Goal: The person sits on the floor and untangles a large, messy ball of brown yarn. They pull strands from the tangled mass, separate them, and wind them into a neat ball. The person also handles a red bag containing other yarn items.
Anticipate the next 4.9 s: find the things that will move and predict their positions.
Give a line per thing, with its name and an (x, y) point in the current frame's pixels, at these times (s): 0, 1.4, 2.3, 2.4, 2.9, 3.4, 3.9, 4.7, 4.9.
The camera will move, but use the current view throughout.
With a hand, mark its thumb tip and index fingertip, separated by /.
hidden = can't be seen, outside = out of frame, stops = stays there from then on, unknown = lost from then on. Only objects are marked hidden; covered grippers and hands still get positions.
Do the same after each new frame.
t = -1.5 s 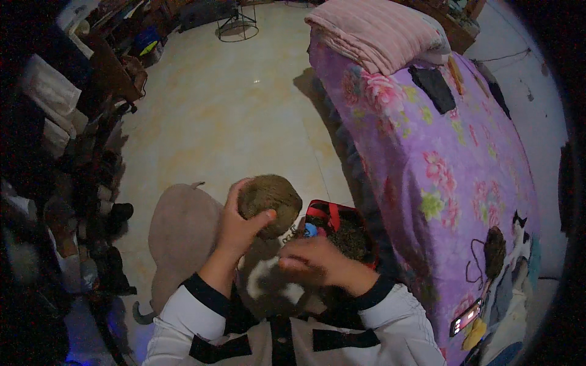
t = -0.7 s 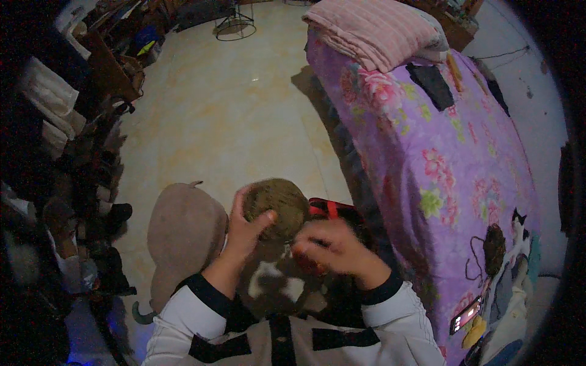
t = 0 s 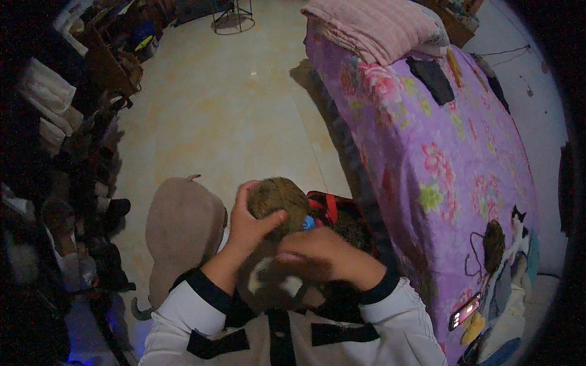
wound ball of brown yarn: (278, 207) (305, 247) (267, 193) (261, 185) (281, 202) (305, 238) (300, 234) (289, 225) (255, 187)
left hand: (282, 214)/(263, 183) (295, 257)/(302, 214) (244, 194)/(256, 182) (253, 186)/(237, 171) (254, 196)/(265, 180) (294, 238)/(296, 203) (294, 244)/(293, 207) (270, 221)/(279, 198) (232, 188)/(243, 172)
right hand: (287, 260)/(291, 258) (312, 199)/(315, 204) (289, 239)/(291, 236) (282, 254)/(284, 251) (310, 203)/(310, 204) (317, 196)/(319, 200) (310, 213)/(312, 214) (307, 201)/(310, 207) (286, 241)/(285, 240)

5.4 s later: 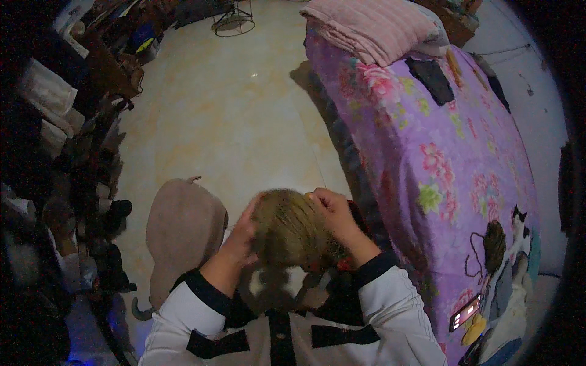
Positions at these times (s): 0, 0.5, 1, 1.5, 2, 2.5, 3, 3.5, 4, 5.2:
wound ball of brown yarn: (289, 227) (297, 233) (277, 210) (250, 186) (297, 255) (215, 190) (167, 166) (130, 176) (134, 182) (174, 215)
tangled mass of brown yarn: (336, 251) (336, 251) (336, 251) (336, 251) (325, 221) (312, 229) (326, 224) (381, 209) (342, 252) (356, 217)
left hand: (264, 216)/(279, 198) (289, 242)/(290, 205) (275, 221)/(263, 187) (220, 189)/(239, 171) (290, 259)/(304, 227) (187, 181)/(210, 161) (146, 180)/(158, 163) (122, 188)/(122, 198) (125, 187)/(122, 193) (188, 208)/(173, 194)
right hand: (306, 200)/(309, 204) (312, 195)/(313, 200) (296, 236)/(298, 236) (293, 228)/(295, 231) (315, 210)/(321, 217) (318, 237)/(317, 227) (350, 211)/(347, 203) (414, 203)/(413, 198) (369, 250)/(367, 240) (383, 202)/(385, 186)

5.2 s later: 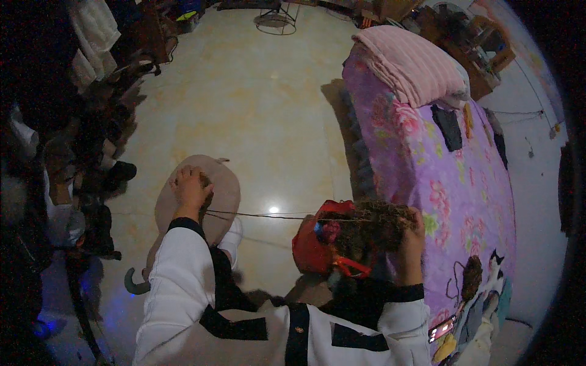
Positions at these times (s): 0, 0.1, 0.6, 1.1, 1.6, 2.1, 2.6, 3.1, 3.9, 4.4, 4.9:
tangled mass of brown yarn: (377, 226) (373, 227) (352, 229) (344, 226) (341, 227) (334, 223) (327, 200) (309, 185) (342, 177) (372, 203) (390, 211)
red yarn bag: (331, 241) (331, 241) (331, 241) (331, 241) (331, 241) (331, 241) (338, 245) (333, 243) (358, 239) stops
left hand: (210, 186)/(198, 169) (209, 186)/(197, 167) (205, 189)/(183, 165) (315, 239)/(318, 219) (313, 211)/(318, 203) (314, 200)/(310, 212) (304, 177)/(303, 186) (275, 159)/(280, 167) (315, 197)/(310, 168) (281, 159)/(284, 167) (240, 159)/(235, 151)
right hand: (401, 219)/(404, 206) (398, 218)/(400, 208) (378, 216)/(372, 211) (363, 214)/(355, 204) (363, 214)/(347, 200) (352, 208)/(351, 198) (318, 239)/(319, 228) (318, 227)/(319, 207) (354, 180)/(344, 168) (393, 191)/(386, 188) (417, 200)/(396, 191)

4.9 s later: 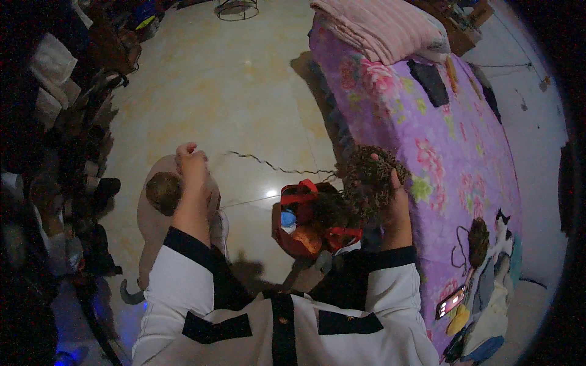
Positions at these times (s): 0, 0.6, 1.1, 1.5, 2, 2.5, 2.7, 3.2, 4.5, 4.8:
tangled mass of brown yarn: (371, 179) (324, 194) (326, 189) (320, 198) (288, 197) (332, 192) (325, 196) (331, 184) (370, 188) (358, 185)
left hand: (202, 152)/(196, 145) (293, 185)/(292, 172) (307, 202)/(313, 184) (282, 198)/(288, 184) (284, 184)/(278, 172) (302, 214)/(306, 198) (307, 214)/(312, 192) (292, 186)/(285, 180) (294, 201)/(293, 204) (207, 139)/(215, 154)
right hand: (398, 164)/(373, 157) (373, 188)/(346, 173) (337, 199)/(335, 159) (332, 218)/(331, 173) (351, 198)/(350, 183) (360, 178)/(365, 165) (345, 190)/(350, 181) (358, 179)/(363, 167) (402, 168)/(384, 165) (395, 169)/(387, 170)

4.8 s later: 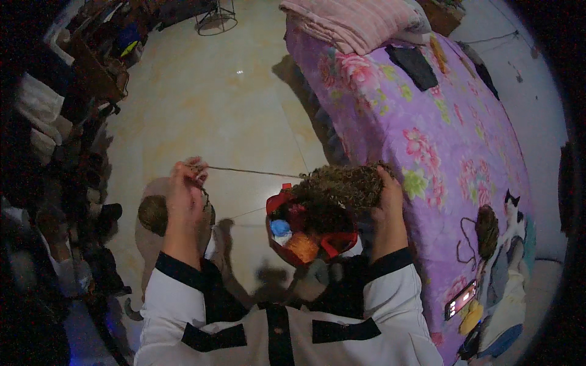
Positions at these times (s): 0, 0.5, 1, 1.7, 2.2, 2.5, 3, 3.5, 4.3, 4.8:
tangled mass of brown yarn: (343, 188) (344, 196) (314, 214) (278, 217) (306, 206) (296, 212) (286, 205) (284, 185) (301, 185) (359, 184)
left hand: (179, 161)/(187, 174) (214, 196)/(203, 187) (289, 211)/(287, 204) (274, 204)/(292, 196) (258, 204)/(260, 195) (265, 205)/(277, 193) (280, 208)/(279, 198) (232, 186)/(224, 171) (217, 170)/(209, 172) (188, 165)/(183, 182)
right hand: (381, 166)/(374, 167) (374, 166)/(358, 172) (339, 176)/(321, 181) (310, 201)/(308, 185) (332, 182)/(314, 184) (319, 188)/(301, 191) (290, 221)/(291, 186) (321, 182)/(325, 164) (346, 167)/(345, 158) (384, 161)/(380, 156)

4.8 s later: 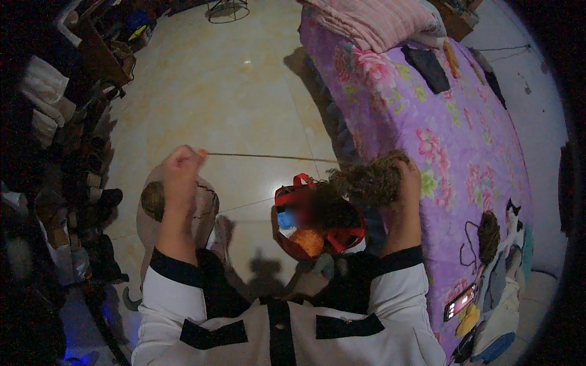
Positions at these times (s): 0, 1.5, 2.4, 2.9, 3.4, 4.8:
tangled mass of brown yarn: (370, 181) (367, 195) (367, 192) (326, 192) (314, 193) (307, 190)
left hand: (199, 153)/(193, 170) (290, 191)/(294, 185) (296, 198)/(293, 197) (259, 192)/(249, 184) (302, 212)/(299, 195) (262, 193)/(259, 183)
right hand: (396, 160)/(392, 155) (424, 181)/(405, 165) (419, 173)/(402, 162) (361, 168)/(336, 172) (327, 183)/(315, 178) (331, 189)/(327, 173)

